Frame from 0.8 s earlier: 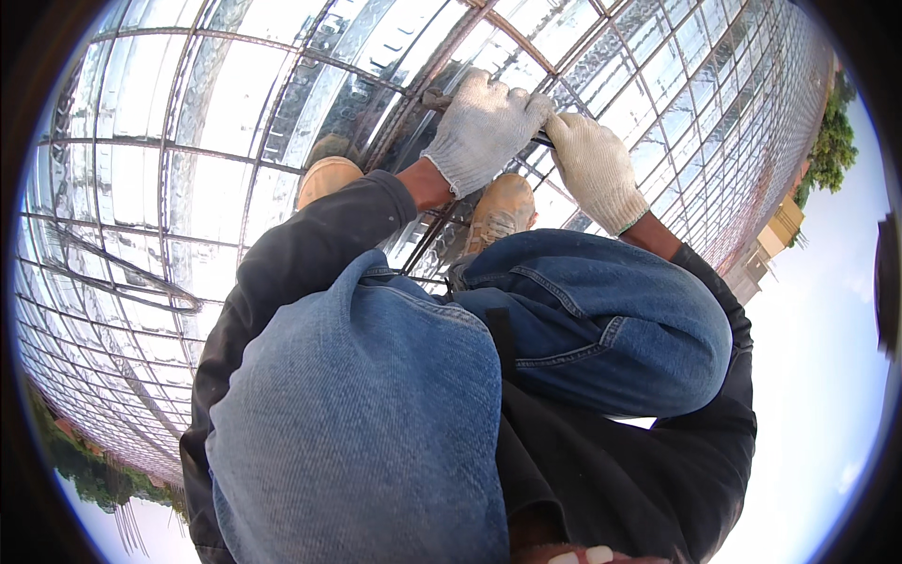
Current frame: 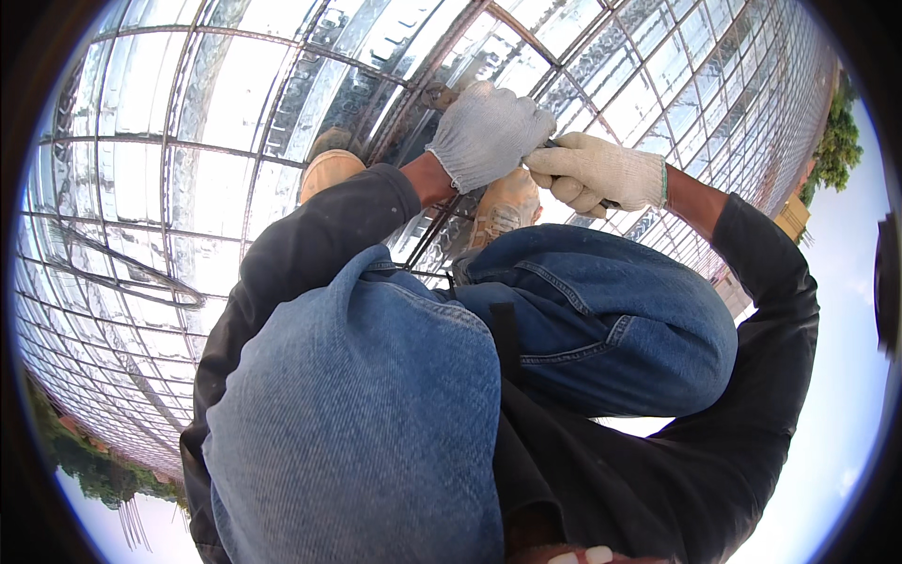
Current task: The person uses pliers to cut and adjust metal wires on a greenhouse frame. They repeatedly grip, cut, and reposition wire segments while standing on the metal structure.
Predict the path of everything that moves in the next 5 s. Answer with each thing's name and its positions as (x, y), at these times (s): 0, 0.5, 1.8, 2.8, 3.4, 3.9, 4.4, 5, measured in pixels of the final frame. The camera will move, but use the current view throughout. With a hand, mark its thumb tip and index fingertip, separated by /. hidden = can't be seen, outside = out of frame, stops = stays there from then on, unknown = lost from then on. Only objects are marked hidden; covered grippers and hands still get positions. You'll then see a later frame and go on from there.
black-handled cutting pliers: (536, 140) (547, 107) (536, 119) (510, 114) (482, 115) (470, 101) (525, 103) (482, 109)
left hand: (527, 145)/(538, 124) (534, 104)/(540, 89) (522, 111)/(535, 93) (497, 131)/(506, 80) (428, 81)/(413, 52) (414, 80)/(404, 55) (382, 81)/(380, 71) (370, 68)/(377, 66)
right hand: (538, 168)/(542, 195) (549, 123)/(566, 90) (546, 135)/(560, 106) (524, 141)/(558, 125) (518, 154)/(527, 132) (519, 136)/(522, 104) (553, 138)/(551, 128) (499, 159)/(508, 157)

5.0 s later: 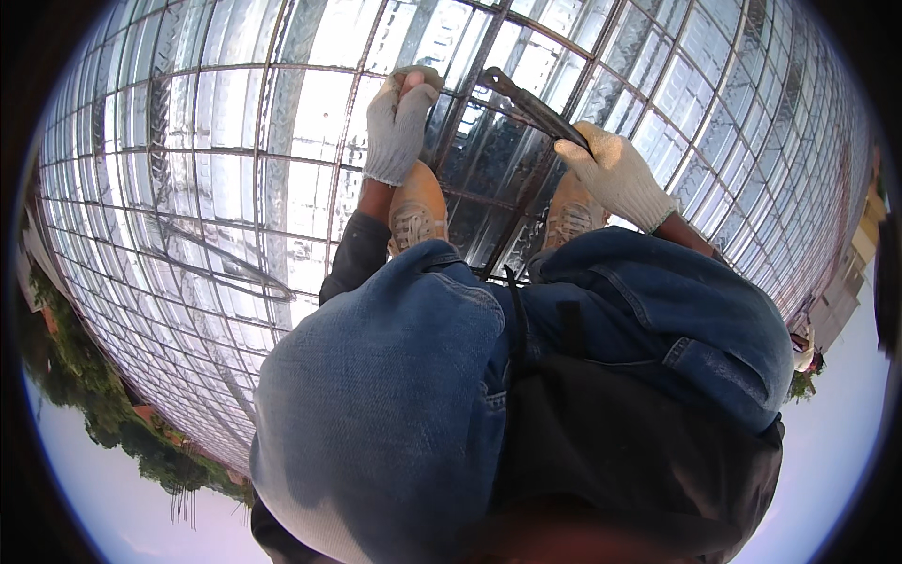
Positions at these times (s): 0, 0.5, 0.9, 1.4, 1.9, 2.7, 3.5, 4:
black-handled cutting pliers: (536, 110) (616, 114) (611, 123) (612, 124) (613, 122) (679, 132) (686, 124) (697, 160)
bundle of dark tie wire: (221, 261) (221, 261) (221, 261) (221, 261) (221, 261) (221, 261) (161, 252) (601, 72)
left hand: (425, 83)/(433, 82) (471, 129)/(483, 106) (474, 112)/(492, 110) (423, 55)/(413, 44) (341, 59)/(297, 46) (239, 220)/(214, 238) (192, 189)/(180, 203) (391, 15)/(402, 13)
right hand: (558, 154)/(570, 155) (618, 150)/(624, 164) (600, 155)/(601, 172) (596, 159)/(601, 176) (601, 160)/(606, 169) (658, 159)/(681, 145) (656, 143)/(677, 136) (495, 161)/(474, 120)

